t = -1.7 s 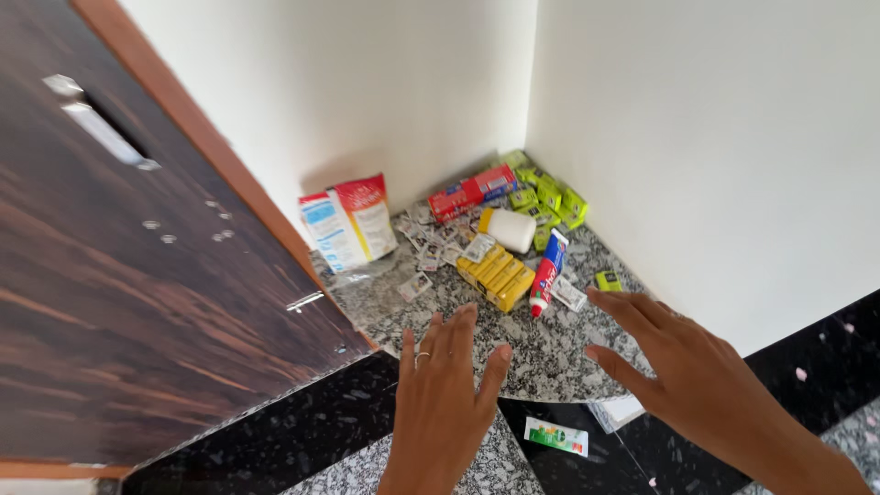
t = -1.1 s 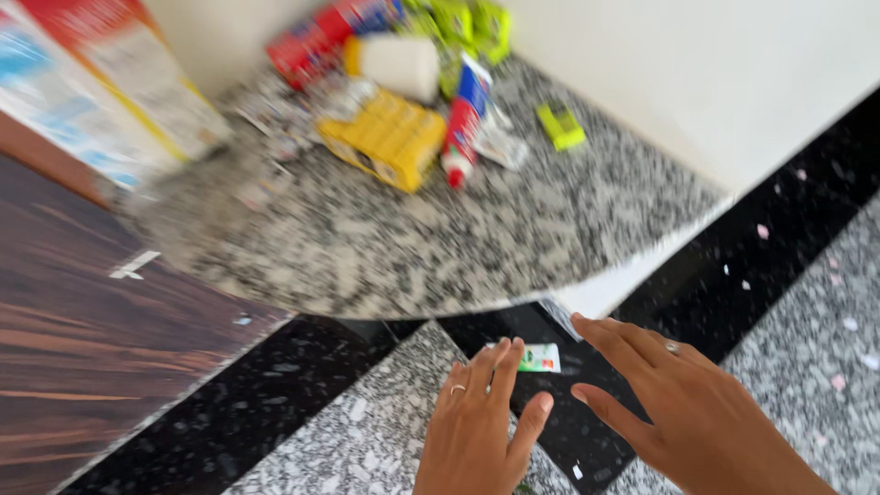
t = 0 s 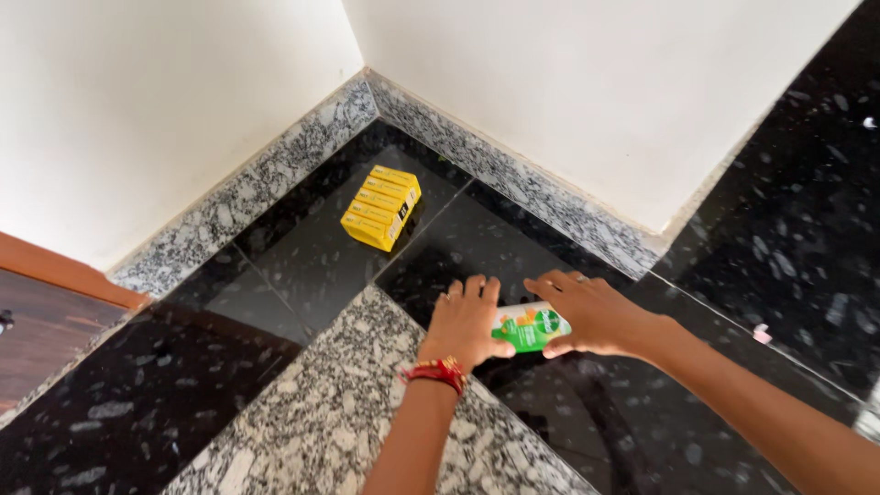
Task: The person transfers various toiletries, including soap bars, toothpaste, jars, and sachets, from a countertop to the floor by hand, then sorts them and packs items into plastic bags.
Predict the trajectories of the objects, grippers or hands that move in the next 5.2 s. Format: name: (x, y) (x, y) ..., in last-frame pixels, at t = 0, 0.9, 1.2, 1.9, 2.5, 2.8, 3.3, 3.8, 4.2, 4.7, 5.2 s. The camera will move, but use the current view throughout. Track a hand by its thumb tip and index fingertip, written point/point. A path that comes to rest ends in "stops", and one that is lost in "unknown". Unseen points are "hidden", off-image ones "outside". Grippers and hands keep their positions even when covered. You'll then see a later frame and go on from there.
green and white handwash pouch: (531, 327) (535, 310) (536, 321) (515, 303) (559, 286) (604, 274) (640, 230) (728, 257) (864, 333) (859, 423) outside
yellow soap multipack: (381, 206) (381, 206) (389, 206) (411, 247) (519, 301) (559, 276) (669, 304) (787, 340) outside outside outside
left hand: (506, 356)/(491, 287) (411, 233)/(373, 187) (409, 240)/(356, 195) (427, 275)/(377, 235) (533, 311)/(481, 303) (585, 282)/(525, 274) (746, 378)/(603, 297) (849, 441)/(707, 302) outside/(862, 368) outside outside
right hand: (551, 357)/(526, 281) (525, 308)/(530, 285) (522, 313)/(519, 279) (517, 301)/(523, 271) (580, 294)/(605, 256) (640, 275)/(661, 258) (656, 293)/(683, 293) (800, 339)/(780, 307) outside outside outside

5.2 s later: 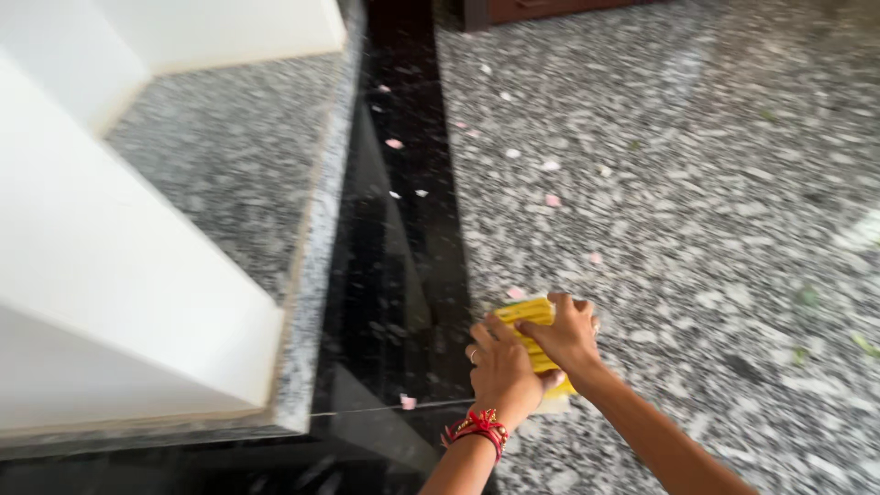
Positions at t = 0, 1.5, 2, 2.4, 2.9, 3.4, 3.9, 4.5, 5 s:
green and white handwash pouch: (553, 401) hidden hidden hidden hidden hidden hidden hidden (589, 287)
yellow soap multipack: (531, 341) hidden hidden hidden hidden hidden hidden (567, 332) (567, 332)
yellow soap multipack: hidden hidden hidden hidden hidden hidden hidden (613, 204) (606, 344)
single shampoo sachet: hidden hidden hidden hidden hidden hidden hidden (517, 148) (581, 230)

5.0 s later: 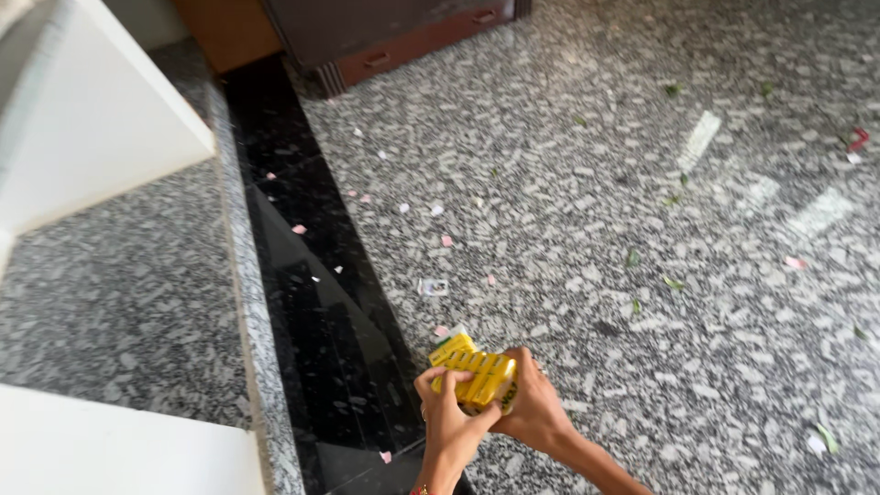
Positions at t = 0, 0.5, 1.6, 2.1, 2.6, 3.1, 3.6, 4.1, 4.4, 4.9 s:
yellow soap multipack: (480, 381) (476, 386) (458, 392) stops
red and blue toothpaste tube: hidden hidden hidden hidden hidden hidden outside hidden hidden (344, 152)
left hand: (497, 408)/(470, 380) (520, 428)/(490, 395) (108, 429)/(32, 360) unknown
right hand: (483, 424)/(502, 357) (505, 411)/(501, 352) (172, 366)/(141, 276) unknown

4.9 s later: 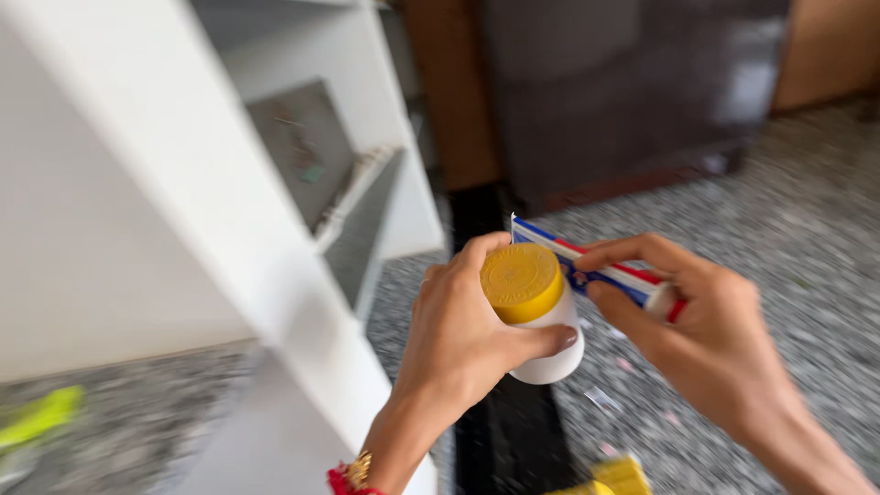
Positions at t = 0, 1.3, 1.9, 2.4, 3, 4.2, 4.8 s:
white jar with yellow lid: (533, 311) outside outside stops
red and blue toothpaste tube: (597, 272) (740, 485) (731, 448) stops
small green soap bar: (38, 415) (38, 415) (38, 415) (38, 415) (38, 415) outside (40, 487)
left hand: (569, 344)/(500, 239) outside/(708, 468) (718, 488)/(688, 448) (598, 322)/(579, 271) outside outside outside
right hand: (596, 303)/(589, 271) outside (751, 481)/(729, 466) (607, 317)/(593, 294) outside outside outside

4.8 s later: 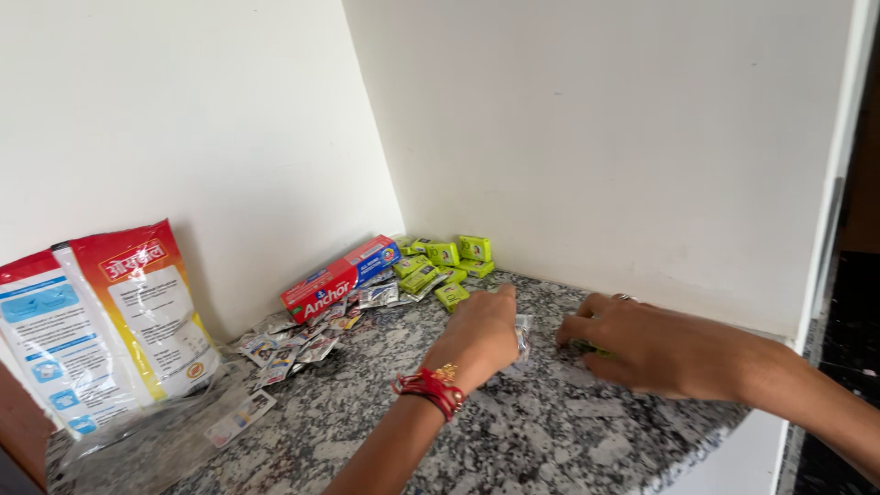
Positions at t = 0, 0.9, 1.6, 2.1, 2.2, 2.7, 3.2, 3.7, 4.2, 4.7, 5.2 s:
small green soap bar: (594, 352) outside outside outside outside outside hidden hidden hidden hidden hidden
handful of silver sachets: (521, 337) outside outside outside hidden hidden hidden hidden hidden hidden hidden
red toothpaste box: (340, 278) (340, 278) (340, 278) (340, 278) (340, 278) (340, 278) (340, 278) (340, 278) (377, 291) (359, 304) (404, 372)
bunch of green soap bars: (462, 253) (462, 253) (462, 253) (462, 253) (462, 253) (462, 253) (462, 253) (462, 253) (489, 297) (479, 304) (540, 345)
left hand: (503, 330)/(503, 303) outside outside outside outside outside outside (384, 285)/(368, 246) (391, 308)/(358, 293) (377, 321)/(354, 300) (438, 424)/(418, 352)
right hand: (579, 368)/(563, 343) outside outside outside outside outside outside (455, 314)/(464, 237) (429, 302)/(443, 259) (442, 321)/(434, 284) (532, 365)/(517, 339)

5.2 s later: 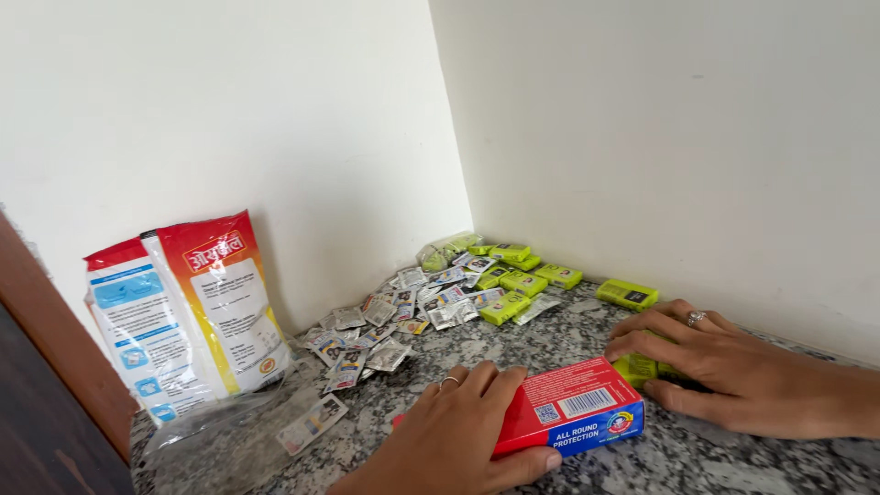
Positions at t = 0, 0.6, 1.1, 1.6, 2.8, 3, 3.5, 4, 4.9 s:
red toothpaste box: (543, 414) (519, 364) stops
clear plastic bag of green soaps: (448, 252) (448, 252) (448, 252) (448, 252) (451, 250) (464, 261) (448, 252) (554, 214) outside
bunch of green soap bars: (646, 366) (718, 361) stops
pile of silver sachets: (385, 323) (424, 317) (419, 325) (398, 328) (399, 348) stops
small green soap bar: (505, 307) (505, 307) (522, 319) (639, 350) stops
left hand: (556, 462)/(516, 370) (472, 276)/(457, 257) (470, 303)/(460, 287) (468, 342)/(456, 312) (435, 280)/(442, 276) (444, 263)/(451, 258) (421, 194)/(422, 208) (508, 148)/(501, 165) (511, 297)/(493, 283)
right hand: (645, 392)/(619, 357) (475, 289)/(480, 252) (479, 311)/(481, 278) (558, 323)/(542, 309) (482, 292)/(479, 272) (494, 287)/(490, 267) (507, 286)/(498, 233) (562, 214)/(536, 185) outside

